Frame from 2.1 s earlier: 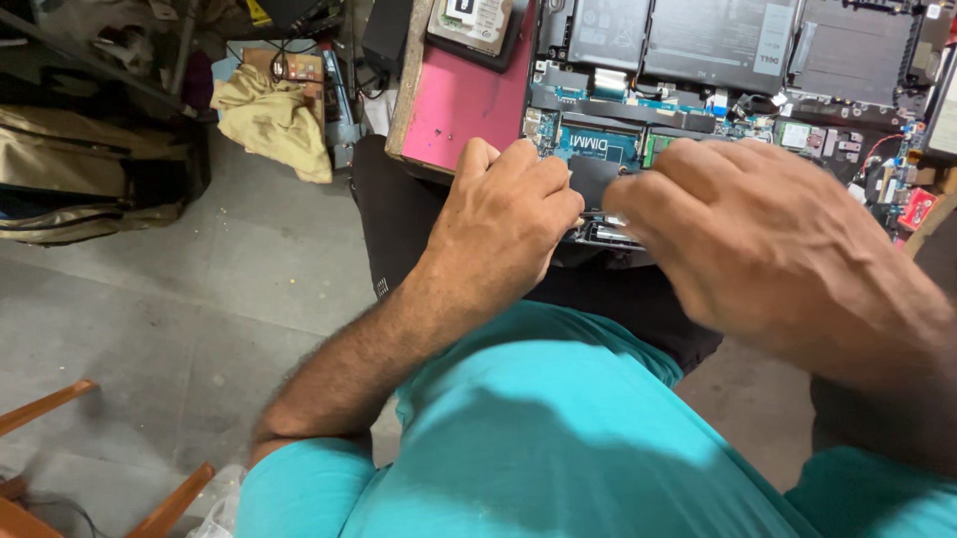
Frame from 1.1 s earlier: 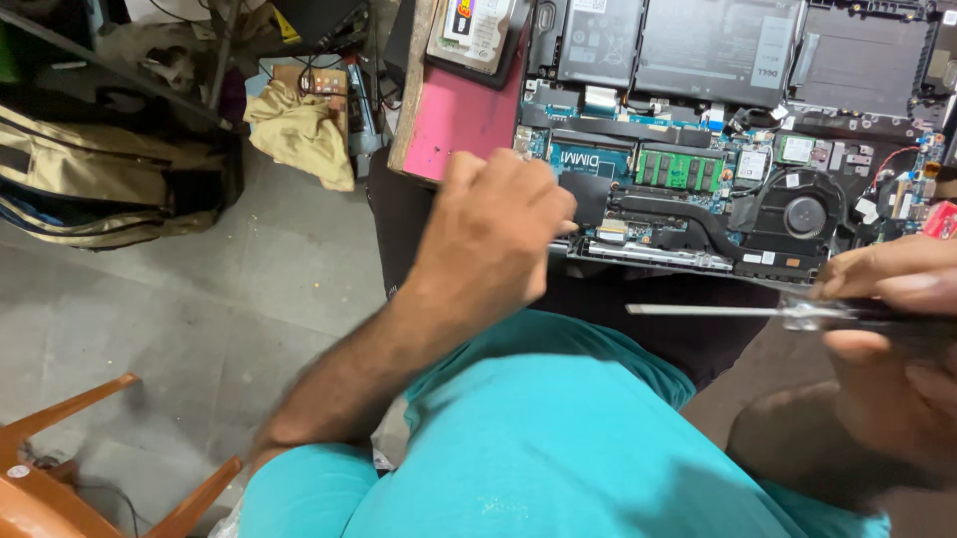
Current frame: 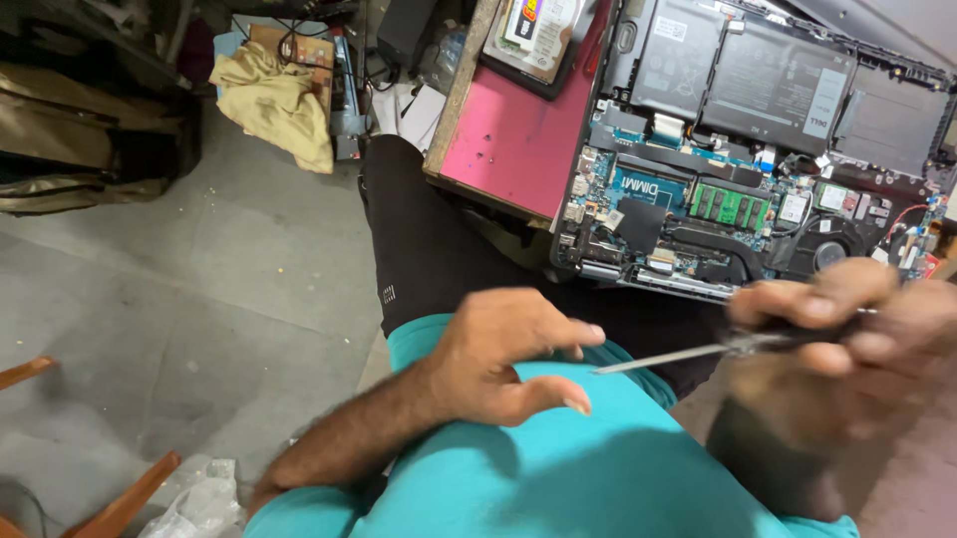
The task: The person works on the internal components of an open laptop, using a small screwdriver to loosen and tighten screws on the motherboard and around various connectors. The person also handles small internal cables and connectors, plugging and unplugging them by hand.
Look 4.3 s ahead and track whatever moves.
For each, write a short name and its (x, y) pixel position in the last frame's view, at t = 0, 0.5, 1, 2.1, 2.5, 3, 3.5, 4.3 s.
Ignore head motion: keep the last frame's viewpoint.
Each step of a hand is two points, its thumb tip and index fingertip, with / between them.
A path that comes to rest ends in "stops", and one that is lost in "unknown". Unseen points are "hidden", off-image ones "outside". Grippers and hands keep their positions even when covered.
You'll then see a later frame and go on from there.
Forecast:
small screwdriver with black handle: (739, 344) (644, 345) hidden (624, 245) (623, 245) (624, 244) (625, 247) (650, 248)
left hand: (583, 375)/(581, 335) (606, 336)/(594, 346) (599, 282)/(584, 240) (595, 286)/(580, 239) (594, 287)/(580, 239) (594, 288)/(582, 237) (608, 283)/(598, 209) (603, 290)/(615, 198)
right hand: (838, 353)/(854, 349) (656, 357)/(645, 320) (690, 282)/(665, 238) (663, 263)/(640, 241) (662, 264)/(637, 239) (662, 263)/(637, 240) (662, 262)/(634, 241) (604, 306)/(626, 203)

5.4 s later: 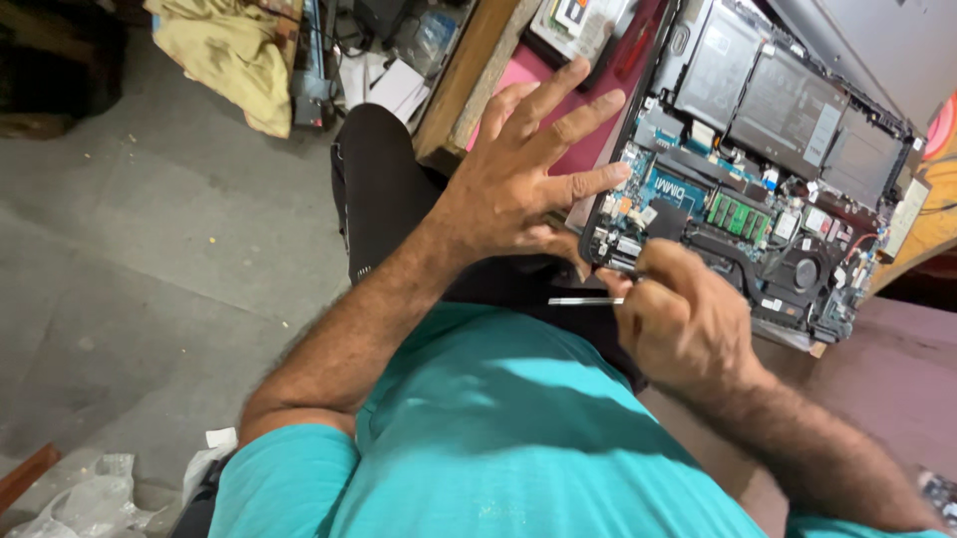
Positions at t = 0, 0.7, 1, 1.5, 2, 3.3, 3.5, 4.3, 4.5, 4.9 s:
small screwdriver with black handle: (610, 300) (708, 358) (687, 285) (634, 235) (623, 242) (628, 261) (637, 256) (766, 300) (577, 356) (498, 334)
left hand: (596, 269)/(629, 174) (577, 310)/(604, 190) (570, 254)/(571, 209) (552, 241)/(557, 214) (551, 242)/(558, 217) (550, 245)/(556, 218) (550, 244)/(555, 217) (551, 264)/(551, 234) (541, 352)/(543, 303) (484, 327)/(470, 314)
right hand: (602, 284)/(639, 289) (662, 315)/(710, 317) (678, 241)/(700, 212) (642, 234)/(635, 213) (639, 237)/(621, 218) (645, 242)/(625, 219) (652, 238)/(621, 222) (728, 311)/(757, 263) (594, 378)/(591, 342) (507, 354)/(490, 324)

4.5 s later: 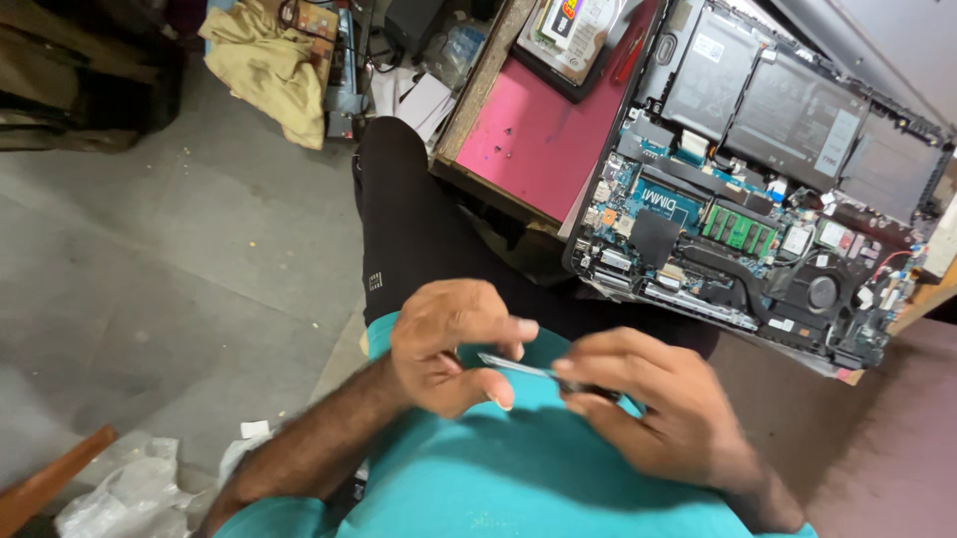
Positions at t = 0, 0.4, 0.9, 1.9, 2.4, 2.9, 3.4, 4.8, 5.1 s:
small screwdriver with black handle: (562, 378) (487, 351) (522, 346) (688, 273) (670, 270) (640, 266) (620, 279) (650, 263) (649, 266)
left hand: (520, 371)/(521, 322) (467, 343)/(452, 330) (482, 328)/(475, 316) (585, 284)/(562, 253) (583, 278)/(562, 251) (579, 270)/(568, 236) (578, 270)/(568, 224) (564, 252)/(578, 234) (561, 254)/(562, 241)
right hand: (581, 401)/(575, 365) (501, 371)/(486, 340) (538, 378)/(528, 342) (688, 279)/(717, 280) (666, 276)/(708, 269) (641, 280)/(646, 240) (656, 297)/(611, 260) (655, 297)/(660, 243) (651, 308)/(659, 250)

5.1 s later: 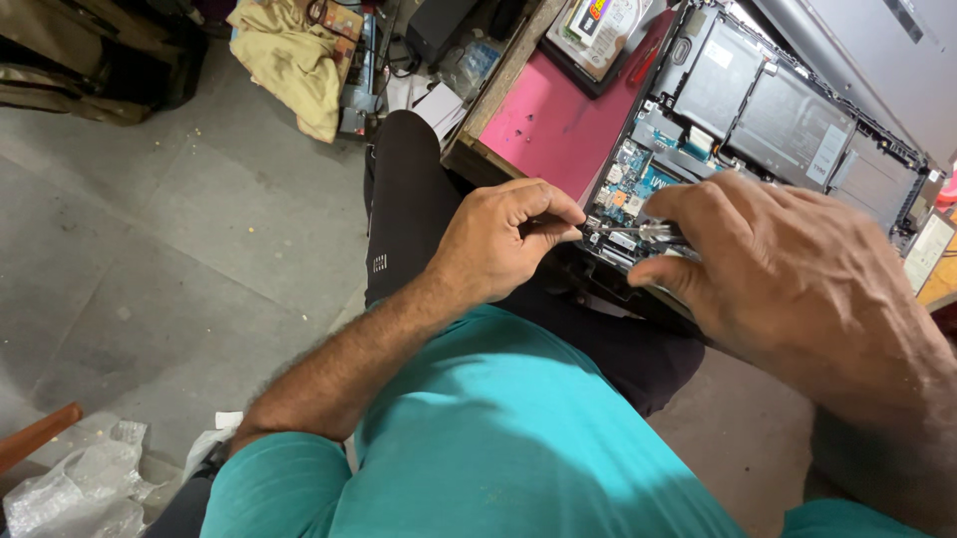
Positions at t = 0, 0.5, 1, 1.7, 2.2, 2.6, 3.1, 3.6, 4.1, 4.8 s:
small screwdriver with black handle: (658, 233) (667, 232) (691, 251) (779, 332) (737, 307) (701, 284) (650, 252) (654, 231) (636, 223) (826, 381)
short power jack cable with white connector: (613, 214) (613, 214) (613, 214) (613, 214) (613, 214) (603, 209) (614, 219) (589, 211) (584, 204) (542, 126)
left hand: (571, 231)/(574, 217) (576, 235)/(577, 221) (572, 231)/(579, 217) (581, 228)/(578, 219) (573, 227)/(577, 205) (559, 231)/(566, 206) (562, 224)/(573, 187) (569, 220)/(577, 196) (565, 209)/(570, 193) (544, 92)/(541, 87)
right hand: (657, 271)/(668, 219) (663, 253)/(677, 222) (691, 274)/(706, 240) (791, 341)/(811, 337) (676, 265)/(658, 232) (649, 243)/(610, 213) (649, 248)/(623, 213) (624, 215)/(616, 201) (613, 211)/(608, 196) (766, 326)/(774, 317)

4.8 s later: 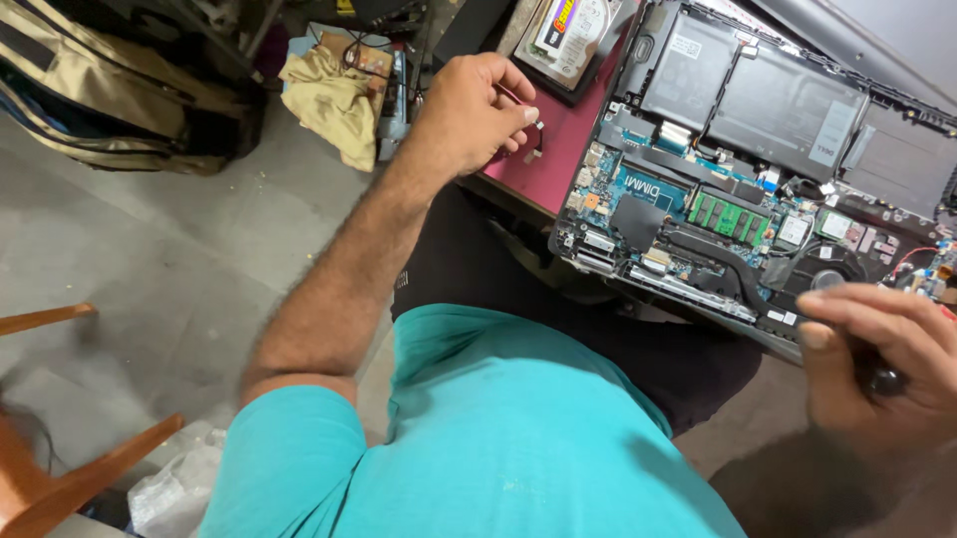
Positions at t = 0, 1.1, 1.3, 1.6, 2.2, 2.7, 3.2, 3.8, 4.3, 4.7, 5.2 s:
small screwdriver with black handle: (882, 380) (905, 420) (905, 422) (902, 425) (890, 416) (881, 417) (802, 442) (653, 407) (667, 392) (661, 392) (646, 390)
short power jack cable with white connector: (537, 140) (486, 87) (479, 122) (499, 141) (490, 144) (466, 185) (504, 214) (496, 220) (488, 217) (491, 222) (457, 226)
left hand: (533, 108)/(530, 103) (467, 69)/(476, 61) (460, 98)/(468, 96) (485, 113)/(491, 115) (472, 121)/(480, 125) (441, 165)/(450, 165) (490, 193)/(495, 196) (478, 201)/(483, 204) (471, 199)/(475, 202) (473, 203)/(477, 206) (437, 209)/(444, 211)
right hand: (803, 320)/(809, 308) (851, 378)/(850, 370) (864, 399)/(859, 384) (859, 396)/(856, 384) (837, 375)/(840, 375) (832, 378)/(835, 375) (753, 394)/(755, 385) (623, 406)/(611, 397) (651, 387)/(628, 384) (649, 387)/(626, 386) (740, 532)/(676, 514)

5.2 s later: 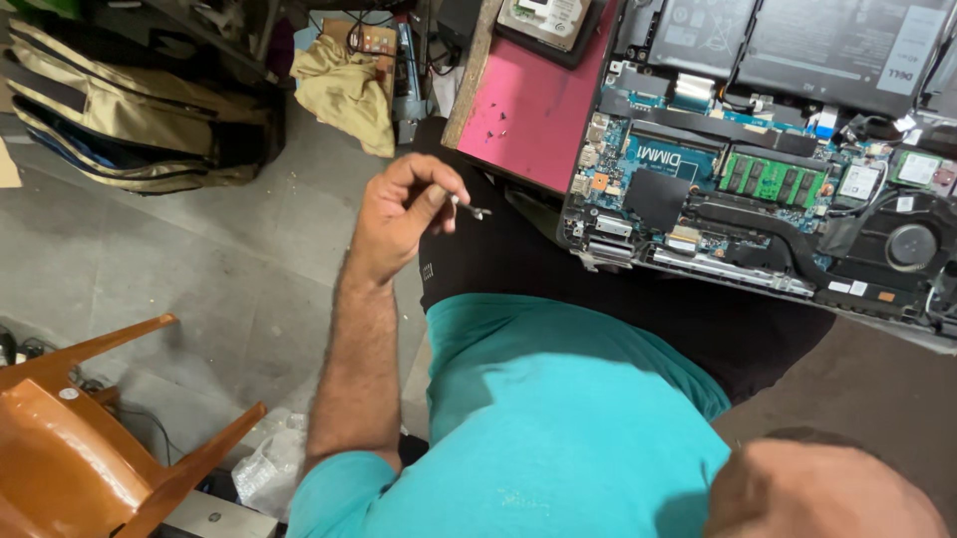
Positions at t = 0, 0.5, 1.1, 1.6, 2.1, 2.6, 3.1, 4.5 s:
small screwdriver with black handle: (685, 372) (642, 382) (619, 290) (618, 290) (620, 291) (620, 284) (617, 280) (627, 277)
short power jack cable with white connector: (468, 208) (528, 268) (566, 300) (571, 306) (574, 307) (576, 305) (576, 304) (561, 284)
left hand: (446, 190)/(453, 192) (504, 261)/(513, 248) (550, 302)/(551, 278) (560, 310)/(559, 288) (562, 310)/(557, 292) (550, 300)/(554, 287) (546, 297)/(562, 282) (539, 285)/(548, 274)
right hand: outside/(709, 523) (580, 364)/(578, 325) (570, 294)/(567, 294) (575, 294)/(570, 294) (575, 296)/(573, 298) (578, 291)/(573, 304) (578, 289)/(576, 303) (582, 282)/(567, 290)

